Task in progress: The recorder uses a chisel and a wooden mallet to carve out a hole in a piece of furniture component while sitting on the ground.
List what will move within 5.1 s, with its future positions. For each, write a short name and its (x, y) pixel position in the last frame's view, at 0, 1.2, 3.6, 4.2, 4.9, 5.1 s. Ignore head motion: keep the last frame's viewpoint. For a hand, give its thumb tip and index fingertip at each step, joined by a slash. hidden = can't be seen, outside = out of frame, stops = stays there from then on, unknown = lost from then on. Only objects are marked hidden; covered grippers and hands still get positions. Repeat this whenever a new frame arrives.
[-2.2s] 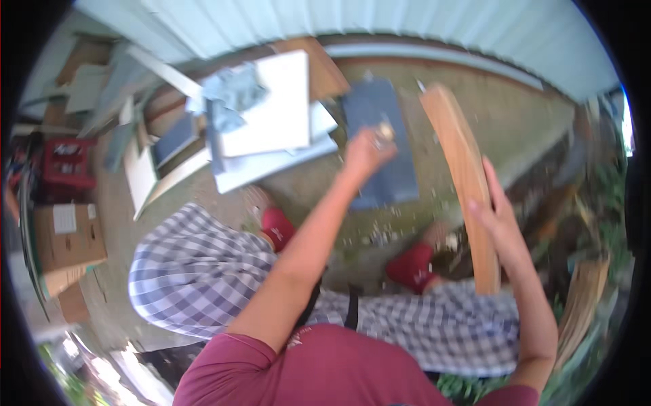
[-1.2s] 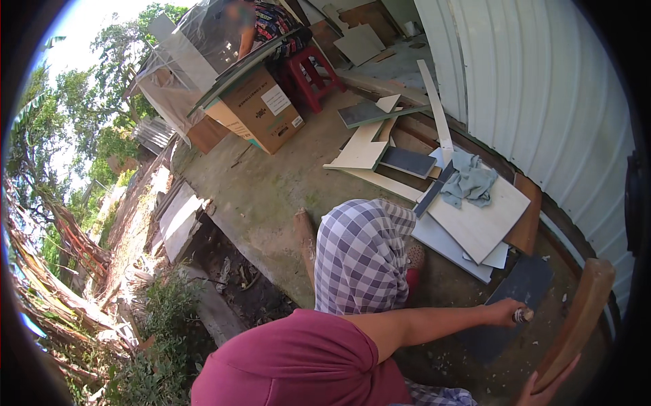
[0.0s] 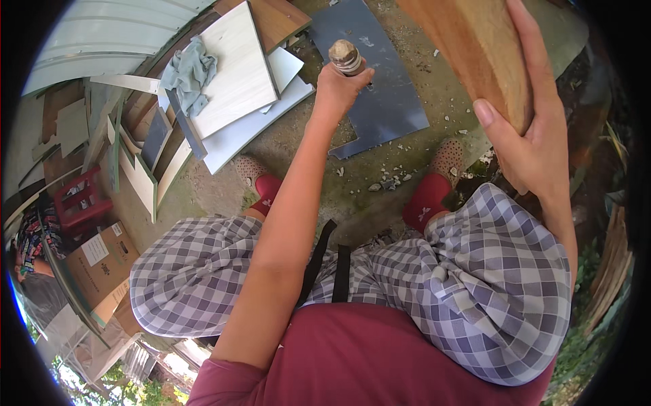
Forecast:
wooden-handled chisel: (347, 65) (365, 79) (382, 81) (363, 89) (351, 84) (344, 87)
long wooden block mallet: (483, 56) (451, 113) (459, 99) (480, 85) (444, 131) (437, 126)
left hand: (373, 71)/(365, 66) (378, 85)/(366, 72) (392, 91)/(386, 74) (378, 88)/(372, 72) (373, 83)/(364, 73) (369, 86)/(360, 75)
right hand: (465, 102)/outside (456, 142)/(468, 103) (459, 144)/(483, 102) (469, 145)/(501, 101) (441, 163)/(461, 129) (437, 160)/(456, 126)

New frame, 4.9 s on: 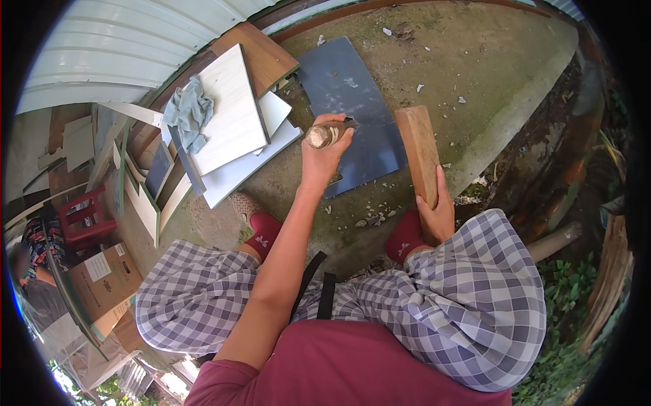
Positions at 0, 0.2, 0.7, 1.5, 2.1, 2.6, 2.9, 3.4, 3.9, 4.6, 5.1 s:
wooden-handled chisel: (332, 132) (326, 134) (371, 121) (304, 109) (328, 118) (348, 111) (355, 104) (354, 120) stops
long wooden block mallet: (424, 167) (418, 163) (501, 129) (442, 137) (422, 165) (439, 139) (449, 102) (422, 161) (426, 163) (425, 160) (424, 157)
left hand: (351, 131)/(343, 121) (349, 132)/(341, 122) (377, 126)/(364, 112) (324, 111)/(317, 108) (343, 121)/(333, 118) (361, 109)/(348, 103) (367, 105)/(353, 101) (367, 123)/(350, 112) stops
right hand: (422, 199)/(441, 165) (418, 196)/(436, 162) (466, 177)/(505, 138) (441, 180)/(467, 140) (418, 189)/(438, 155) (441, 179)/(464, 139) (454, 170)/(482, 123) (422, 189)/(437, 150) (427, 179)/(438, 159) stops

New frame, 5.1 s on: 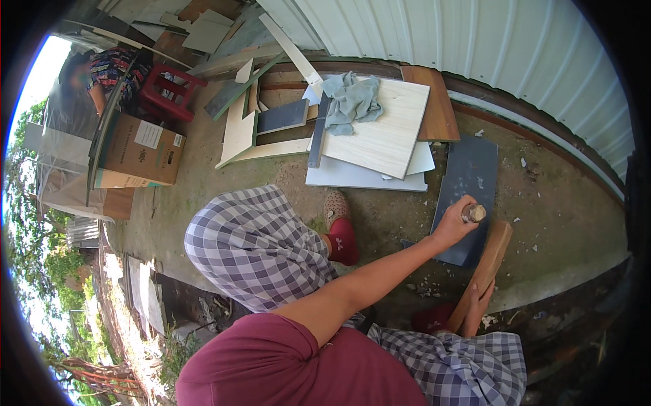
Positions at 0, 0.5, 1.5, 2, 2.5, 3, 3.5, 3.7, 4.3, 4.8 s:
wooden-handled chisel: (469, 213) (468, 214) (451, 209) (428, 191) (438, 195) (462, 204) (461, 195) (459, 198) (433, 190) (437, 197)
left hand: (477, 223)/(473, 208) (477, 218)/(471, 210) (464, 214)/(458, 208) (446, 193)/(441, 188) (455, 200)/(448, 196) (472, 209)/(464, 199) (472, 201)/(462, 191) (469, 203)/(461, 192) (447, 186)/(443, 188) (455, 197)/(447, 199)

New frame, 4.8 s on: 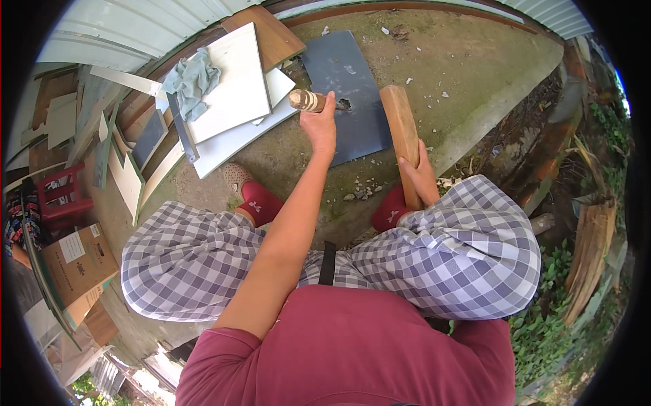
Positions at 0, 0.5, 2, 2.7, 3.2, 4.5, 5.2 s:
wooden-handled chisel: (316, 103) (342, 99) (340, 98) (328, 105) (325, 138) (326, 140) (335, 156)
long wooden block mallet: (405, 142) (390, 34) (362, 60) (368, 76) (413, 85) (404, 105) (411, 117)
left hand: (333, 92)/(328, 99) (351, 97)/(339, 93) (349, 95)/(339, 93) (345, 100)/(339, 98) (342, 128)/(330, 122) (333, 155)/(321, 148) (339, 175)/(326, 166)
right hand: (406, 156)/(423, 136) (402, 121)/(421, 27) (390, 122)/(400, 52) (393, 116)/(388, 55) (412, 108)/(425, 61) (409, 125)/(418, 87) (410, 135)/(418, 97)

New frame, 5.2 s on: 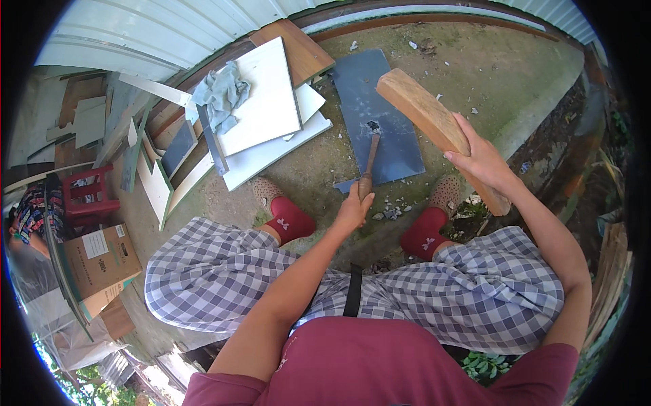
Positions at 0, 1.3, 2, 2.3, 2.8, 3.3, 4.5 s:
wooden-handled chisel: (367, 175) (345, 144) (337, 129) (349, 128) (386, 123) (386, 105) (408, 115)
long wooden block mallet: (448, 132) (452, 126) (455, 132) (459, 136) (461, 136) (477, 92) (454, 151)
left hand: (371, 195)/(358, 185) (363, 143)/(352, 132) (343, 117)/(332, 121) (369, 122)/(352, 122) (402, 131)/(380, 114) (407, 107)/(386, 95) (430, 121)/(424, 100)
right hand: (447, 152)/(453, 110) (455, 146)/(462, 106) (456, 152)/(464, 113) (465, 154)/(469, 116) (465, 151)/(466, 113) (477, 111)/(486, 69) (448, 158)/(467, 141)

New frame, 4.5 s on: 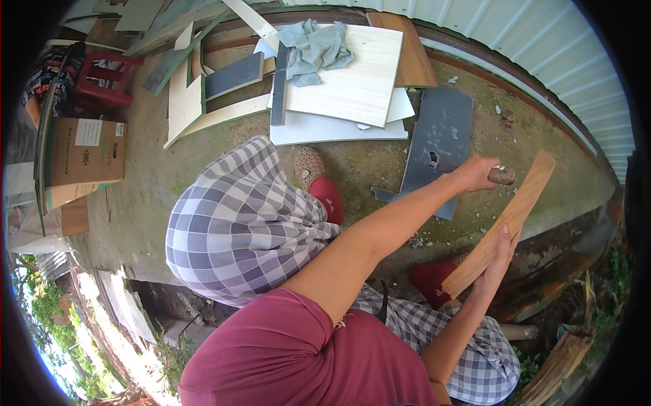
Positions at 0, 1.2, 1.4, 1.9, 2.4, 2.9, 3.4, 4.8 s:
wooden-handled chisel: (478, 173) (475, 175) (470, 195) (469, 151) (446, 128) (447, 123) (442, 126) (467, 140)
long wooden block mallet: (507, 223) (523, 216) (523, 224) (531, 230) (525, 226) (521, 224) (518, 217) (495, 220)
left hand: (493, 187)/(497, 169) (485, 192)/(488, 176) (482, 211)/(487, 198) (486, 160)/(478, 149) (466, 130)/(455, 127) (466, 118)/(455, 116) (461, 124)/(451, 124) (486, 147)/(475, 138)
right hand: (505, 227)/(515, 220) (508, 226)/(534, 217) (518, 227)/(539, 223) (524, 232)/(541, 228) (523, 228)/(536, 227) (519, 226)/(533, 223) (507, 223)/(530, 220) (495, 216)/(511, 218)

